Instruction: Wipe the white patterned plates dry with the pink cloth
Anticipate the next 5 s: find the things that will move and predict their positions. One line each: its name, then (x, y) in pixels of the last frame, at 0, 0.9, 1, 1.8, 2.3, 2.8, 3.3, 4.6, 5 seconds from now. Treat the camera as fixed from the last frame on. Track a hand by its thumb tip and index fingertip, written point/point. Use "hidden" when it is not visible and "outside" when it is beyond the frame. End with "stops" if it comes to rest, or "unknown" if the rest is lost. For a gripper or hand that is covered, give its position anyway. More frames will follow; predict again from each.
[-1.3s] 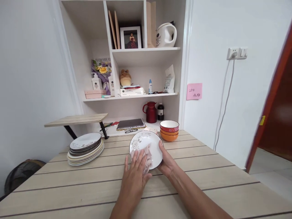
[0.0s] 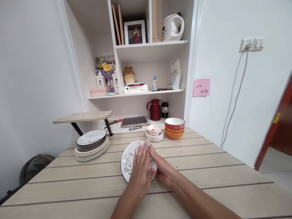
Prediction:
white patterned plate: (139, 162) (153, 146) (151, 149) (146, 154) (144, 157) (144, 158) (148, 160) (145, 164) (146, 164)
pink cloth: (149, 152) (156, 156) (152, 154) (143, 151) (141, 156) (143, 158) (147, 160) (144, 167) (144, 150)
left hand: (154, 168)/(149, 148) (161, 176)/(158, 154) (158, 173)/(153, 152) (139, 155)/(123, 143) (125, 151)/(133, 144) (130, 154)/(133, 146) (135, 153)/(138, 145) (136, 155)/(143, 151) (140, 157)/(141, 151)
right hand: (149, 148)/(141, 149) (164, 137)/(154, 139) (161, 139)/(151, 142) (156, 146)/(149, 148) (154, 147)/(147, 150) (153, 148)/(158, 139) (153, 153)/(156, 141) (146, 171)/(138, 159) (149, 153)/(142, 149)

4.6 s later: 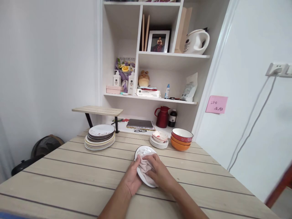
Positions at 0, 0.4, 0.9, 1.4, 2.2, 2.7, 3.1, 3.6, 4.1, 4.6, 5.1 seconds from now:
pink cloth: (146, 168) (148, 153) (145, 174) (154, 167) (152, 161) (144, 168) (154, 158) (144, 156) (151, 180) (154, 150) (162, 184)
left hand: (141, 156)/(148, 153) (144, 159)/(146, 153) (138, 154)/(148, 154) (139, 155)/(146, 154) (138, 153)/(148, 154) (135, 153)/(149, 154) (138, 153)/(150, 155) (138, 153)/(150, 153) (138, 154)/(153, 156) (140, 154)/(151, 155) (139, 155)/(148, 156)
right hand: (148, 173)/(142, 160) (153, 157)/(146, 151) (148, 172)/(142, 168) (155, 165)/(152, 161) (155, 161)/(151, 154) (145, 171)/(142, 156) (158, 159)/(154, 152) (146, 158)/(143, 151) (148, 178)/(141, 174) (156, 157)/(151, 152) (162, 183)/(157, 181)

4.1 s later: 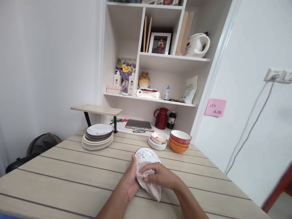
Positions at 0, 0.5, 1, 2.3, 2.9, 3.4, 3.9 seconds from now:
pink cloth: (148, 181) (152, 151) (159, 185) (140, 159) (157, 177) (140, 167) (147, 162)
left hand: (136, 154)/(151, 157) (138, 154)/(149, 156) (137, 155)/(146, 157) (137, 154)/(148, 155) (139, 156)/(146, 156) (134, 154)/(147, 155) (134, 154)/(144, 154)
right hand: (145, 180)/(139, 175) (154, 158)/(149, 153) (160, 184)/(155, 182) (141, 167)/(136, 157) (157, 170)/(158, 172) (139, 162)/(141, 160) (147, 157)/(150, 160)

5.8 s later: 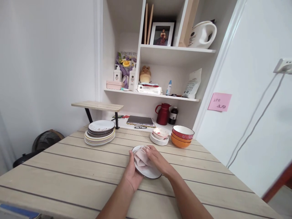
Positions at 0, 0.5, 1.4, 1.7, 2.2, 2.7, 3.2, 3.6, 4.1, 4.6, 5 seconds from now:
pink cloth: (142, 158) (151, 153) (142, 163) (157, 166) (145, 162) (156, 154) (148, 171) (154, 169) (147, 160) (143, 157) (149, 151)
right hand: (146, 152)/(143, 158) (155, 156)/(150, 152) (146, 178)/(145, 174) (159, 175)/(157, 171) (145, 168)/(142, 165) (154, 156)/(154, 154) (141, 161)/(141, 161) (154, 157)/(154, 158) (149, 158)/(150, 153) (148, 170)/(143, 156) (155, 157)/(149, 148)

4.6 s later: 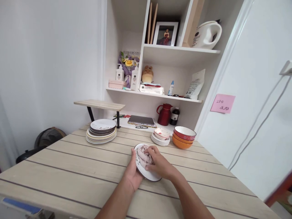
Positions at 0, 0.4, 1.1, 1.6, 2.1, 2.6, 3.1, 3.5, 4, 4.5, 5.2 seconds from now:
pink cloth: (145, 157) (151, 151) (143, 151) (158, 170) (145, 148) (158, 170) (150, 147) (161, 169) (151, 148) (152, 148) (149, 167)
right hand: (149, 169)/(144, 156) (156, 157)/(150, 148) (147, 155)/(141, 149) (164, 175)/(159, 170) (144, 150)/(145, 146) (162, 174)/(157, 169) (149, 150)/(148, 144) (164, 174)/(157, 168) (149, 149)/(151, 144) (153, 151)/(152, 144) (154, 176)/(144, 169)

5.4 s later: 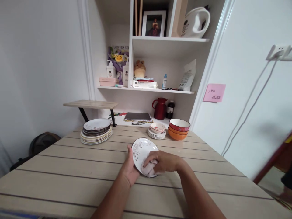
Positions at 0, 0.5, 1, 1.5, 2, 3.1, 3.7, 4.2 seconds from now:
pink cloth: (151, 167) (144, 144) (155, 166) (142, 145) (153, 170) (155, 167) (146, 143) (137, 154)
right hand: (155, 172)/(143, 168) (145, 147)/(142, 141) (159, 170)/(155, 166) (142, 147)/(140, 143) (153, 173)/(149, 167) (160, 170)/(154, 166) (151, 146)/(145, 140) (141, 157)/(135, 149)

